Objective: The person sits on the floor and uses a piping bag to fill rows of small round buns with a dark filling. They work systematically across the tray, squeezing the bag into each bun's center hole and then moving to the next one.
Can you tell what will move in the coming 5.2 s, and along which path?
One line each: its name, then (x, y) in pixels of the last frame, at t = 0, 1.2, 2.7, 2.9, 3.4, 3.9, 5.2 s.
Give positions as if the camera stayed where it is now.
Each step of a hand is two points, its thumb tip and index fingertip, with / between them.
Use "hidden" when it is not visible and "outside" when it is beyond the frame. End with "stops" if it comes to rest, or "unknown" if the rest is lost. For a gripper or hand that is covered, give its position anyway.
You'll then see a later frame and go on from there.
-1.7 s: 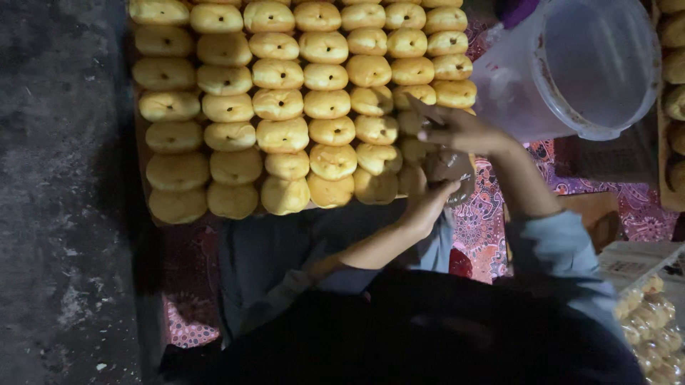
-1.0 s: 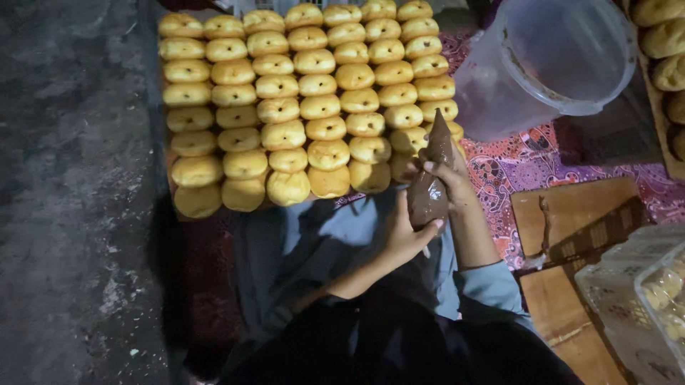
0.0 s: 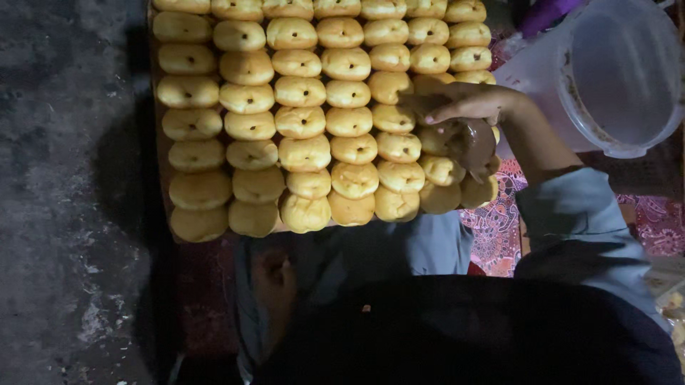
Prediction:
piping bag of chocolate filling: (462, 134) (448, 113) (452, 78) (455, 82) (465, 85) (475, 56) (483, 41)
left hand: (282, 261)/(271, 249) (383, 34)/(405, 26) (395, 62)/(393, 41) (393, 60)/(391, 42) (393, 58)/(392, 39) (381, 42)/(395, 8) (383, 34)/(400, 1)
right hand: (427, 121)/(417, 110) (418, 108)/(428, 99) (421, 81)/(437, 71) (422, 87)/(429, 58) (432, 84)/(432, 61) (436, 58)/(430, 20) (447, 41)/(453, 24)

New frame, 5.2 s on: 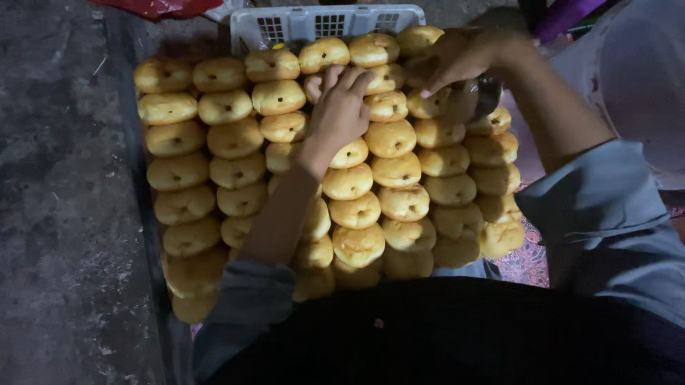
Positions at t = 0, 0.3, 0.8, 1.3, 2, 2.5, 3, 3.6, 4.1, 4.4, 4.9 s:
piping bag of chocolate filling: (462, 90) (455, 65) (437, 70) (448, 76) (477, 103) (483, 316) (367, 347) (332, 333) (325, 335) stops
wooden tray of buns: (324, 169) (324, 169) (324, 169) (324, 169) (324, 169) (327, 171) (323, 162) (313, 193) stops
left hand: (362, 104)/(371, 74) (361, 103)/(369, 70) (361, 106)/(371, 73) (362, 109)/(370, 77) (332, 142)/(339, 112) (158, 287)/(169, 282) (196, 282)/(191, 274) (249, 328)/(239, 306) (239, 319)/(241, 295) (228, 323)/(231, 300) (230, 324)/(230, 302)
right hand: (426, 98)/(430, 79) (422, 74)/(432, 57) (397, 70)/(397, 59) (405, 73)/(397, 54) (461, 106)/(468, 92) (496, 286)/(482, 276) (351, 323)/(347, 324) (315, 297)/(321, 309) (313, 298)/(315, 311) (318, 298)/(321, 314) (316, 303)/(320, 318)

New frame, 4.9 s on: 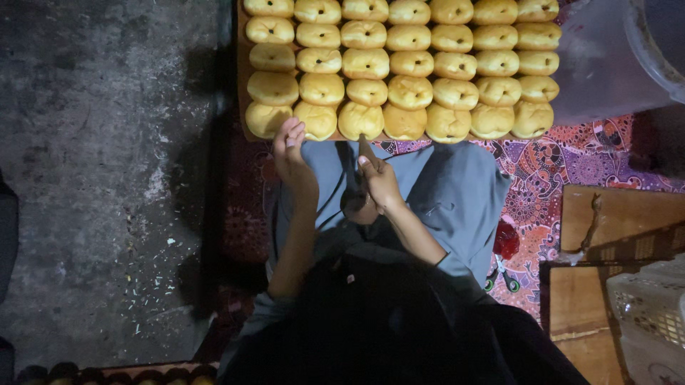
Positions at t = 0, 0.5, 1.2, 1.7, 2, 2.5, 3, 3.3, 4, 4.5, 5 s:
piping bag of chocolate filling: (362, 188) (395, 174) (407, 144) (414, 144) (417, 140) (425, 118) (423, 120) (424, 115) (451, 71) (447, 70) (448, 65)
left hand: (290, 138)/(292, 120) (284, 144)/(288, 127) (298, 134)/(309, 121) (293, 133)/(300, 121) (289, 136)/(292, 121) (281, 144)/(281, 127) (278, 146)/(278, 129) (276, 146)/(275, 130) (268, 151)/(263, 134) (258, 156)/(254, 138) (259, 154)/(251, 137)
right hand: (361, 156)/(359, 171) (380, 150)/(387, 168) (375, 114)/(383, 119) (389, 115)/(392, 108) (398, 115)/(397, 110) (391, 87)/(409, 93) (394, 84)/(410, 101) (397, 85)/(412, 98) (408, 41)/(425, 59) (418, 43)/(430, 47) (410, 30)/(432, 48)

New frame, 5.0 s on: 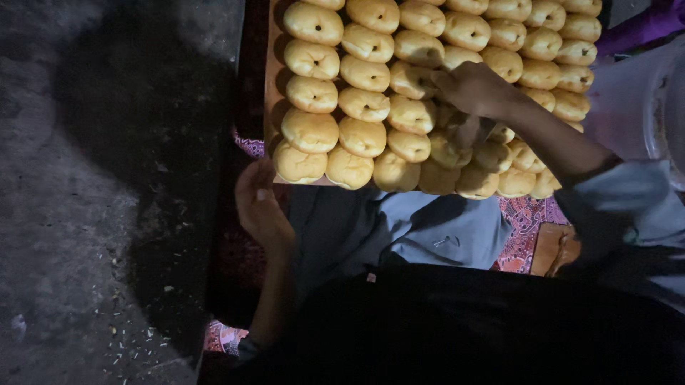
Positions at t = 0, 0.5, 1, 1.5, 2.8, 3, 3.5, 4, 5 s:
piping bag of chocolate filling: (466, 118) (493, 233) (471, 226) (463, 220) (488, 89) (492, 92) (520, 91) (489, 52) (542, 24)
left hand: (263, 188)/(255, 166) (478, 265)/(470, 200) (462, 246)/(457, 221) (464, 260)/(459, 242) (429, 60)/(443, 42) (431, 63)/(443, 40) (426, 39)/(442, 17) (433, 25)/(452, 5) outside
right hand: (434, 77)/(450, 96) (562, 197)/(523, 207) (466, 235)/(480, 201) (457, 223)/(470, 178) (449, 92)/(464, 77) (456, 98)/(471, 72) (481, 96)/(497, 66) (455, 60)/(478, 44) (505, 25)/outside

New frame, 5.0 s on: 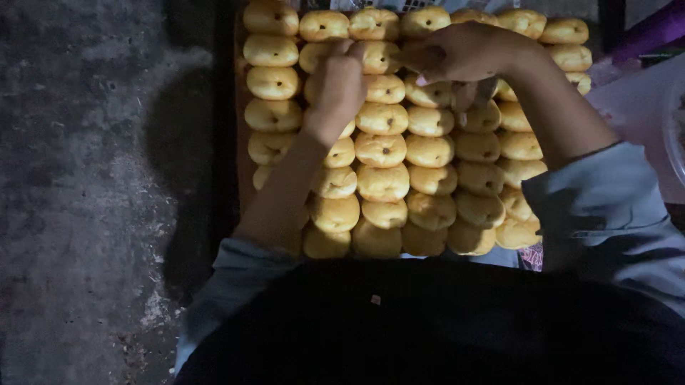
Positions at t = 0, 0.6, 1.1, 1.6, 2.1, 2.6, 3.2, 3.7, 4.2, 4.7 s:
piping bag of chocolate filling: (455, 77) (423, 78) (458, 66) (439, 35) (450, 43) (464, 39) (438, 251) (339, 304) (331, 302) (333, 301)
wooden tray of buns: (415, 126) (415, 126) (415, 126) (415, 126) (415, 126) (415, 126) (407, 153) (411, 174) stops
left hand: (355, 67)/(365, 43) (359, 69)/(365, 44) (348, 38)/(358, 9) (359, 31)/outside (356, 31)/(369, 6) (357, 32)/outside (247, 253)/(239, 230) (303, 275)/(283, 242) stops
right hand: (420, 86)/(414, 47) (397, 78)/(406, 73) (414, 61)/(416, 33) (391, 31)/(405, 24) (405, 33)/(406, 34) (424, 30)/(415, 11) (443, 252)/(427, 222) (326, 298)/(333, 290) (309, 280)/(310, 265) (318, 285)/(327, 287)

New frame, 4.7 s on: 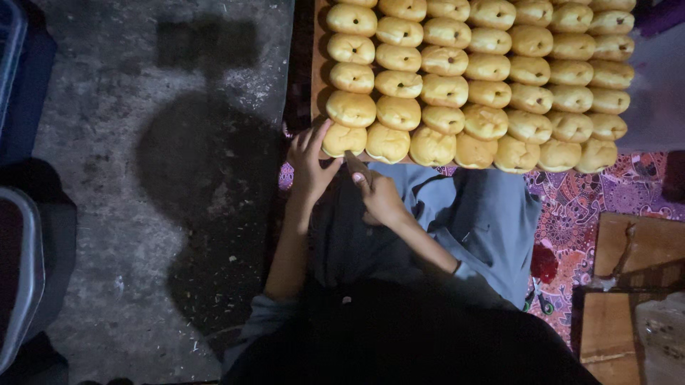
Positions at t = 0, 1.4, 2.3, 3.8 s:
piping bag of chocolate filling: (368, 192) (375, 172) (398, 140) (394, 137)
left hand: (342, 160)/(328, 121) (347, 126)/(340, 101) (339, 98)/(331, 71) (339, 98)/(331, 78)
right hand: (355, 175)/(363, 180) (366, 134)/(367, 143) (378, 91)/(381, 110) (373, 96)/(383, 108)

